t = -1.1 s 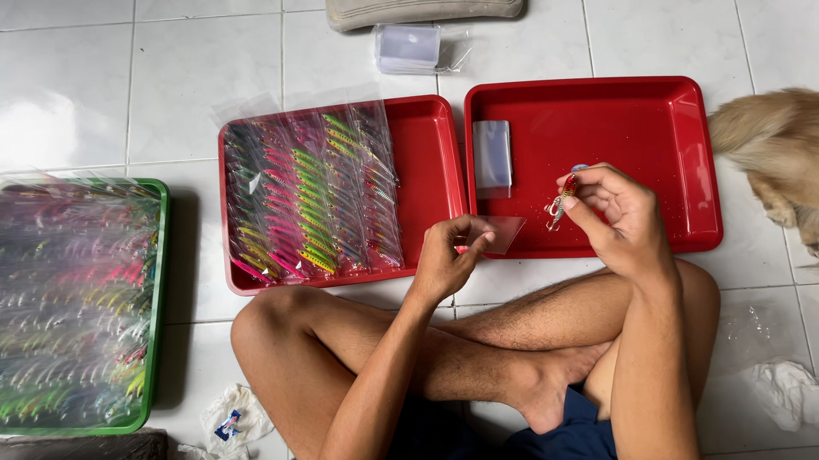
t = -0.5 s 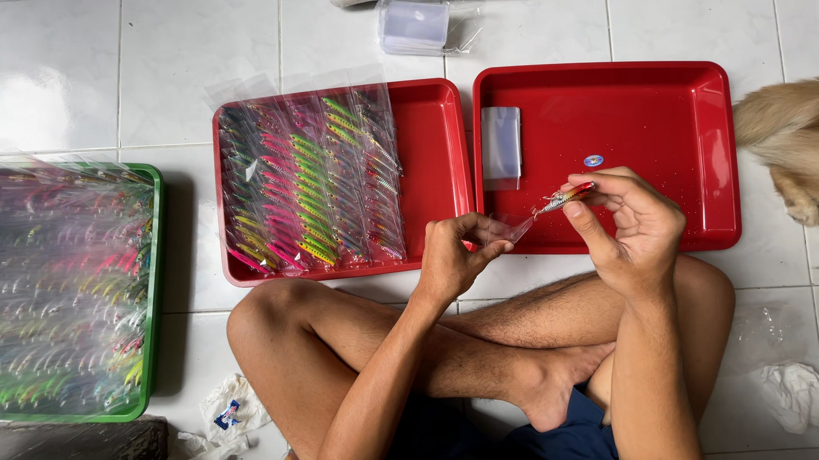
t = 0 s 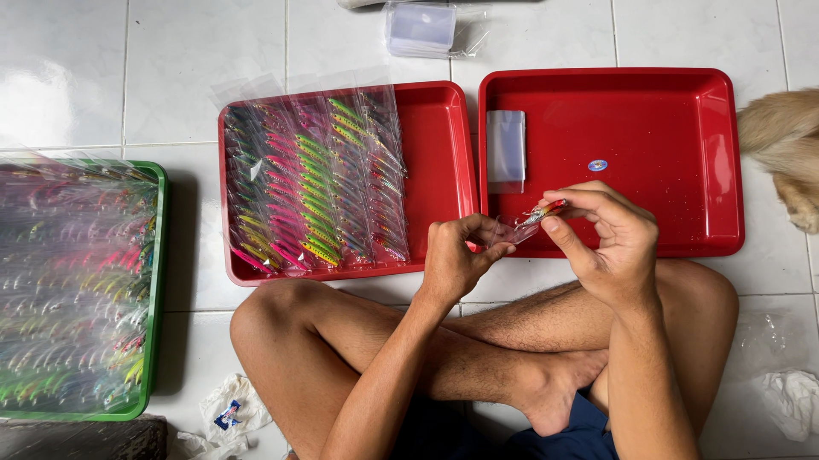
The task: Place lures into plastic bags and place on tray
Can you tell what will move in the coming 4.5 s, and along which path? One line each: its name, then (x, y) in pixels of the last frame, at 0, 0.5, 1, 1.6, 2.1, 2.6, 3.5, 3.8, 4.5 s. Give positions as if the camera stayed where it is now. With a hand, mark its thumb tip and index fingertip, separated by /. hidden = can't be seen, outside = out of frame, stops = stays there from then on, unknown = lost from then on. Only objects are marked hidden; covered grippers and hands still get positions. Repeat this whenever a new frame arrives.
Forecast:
small fishing lure with red head: (546, 210) (544, 213) (541, 212) (533, 211) (517, 216) (510, 244) (489, 257) (491, 240) (487, 239)
small clear plastic bag: (514, 234) (512, 233) (511, 233) (513, 233) (510, 241) (503, 262) (485, 246) (491, 234) (490, 227)
left hand: (511, 247)/(507, 232) (509, 247)/(504, 233) (508, 248)/(506, 234) (513, 244)/(514, 235) (524, 253)/(517, 231) (523, 251)/(515, 229) (504, 236)/(489, 224) (494, 220)/(488, 217) (482, 212)/(476, 209)
right hand: (546, 214)/(550, 192) (545, 217)/(544, 197) (541, 216)/(541, 197) (537, 221)/(535, 186) (522, 226)/(517, 189) (508, 225)/(506, 223) (497, 237)/(494, 202) (509, 211)/(509, 183) (489, 232)/(489, 218)

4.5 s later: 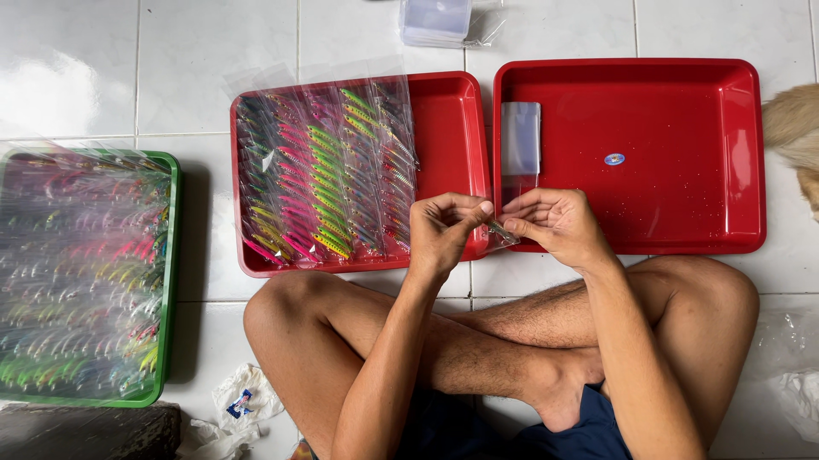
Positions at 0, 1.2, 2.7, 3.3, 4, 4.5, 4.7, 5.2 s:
small fishing lure with red head: (500, 231) (386, 233) (412, 228) (372, 252) (367, 247) stops
small clear plastic bag: (504, 220) (387, 222) (414, 217) (373, 234) (369, 227) stops
left hand: (496, 204)/(490, 201) (533, 247)/(519, 221) (530, 243)/(524, 228) (513, 238)/(510, 223) (369, 204)/(373, 185) (356, 198)/(367, 189) (353, 199)/(366, 183) (353, 204)/(358, 186)
right hand: (502, 225)/(503, 210) (396, 238)/(394, 223) (421, 228)/(420, 212) (386, 253)/(383, 244) (376, 253)/(378, 248) (378, 252)/(376, 246) (379, 249)/(375, 240) (377, 239)/(372, 218)

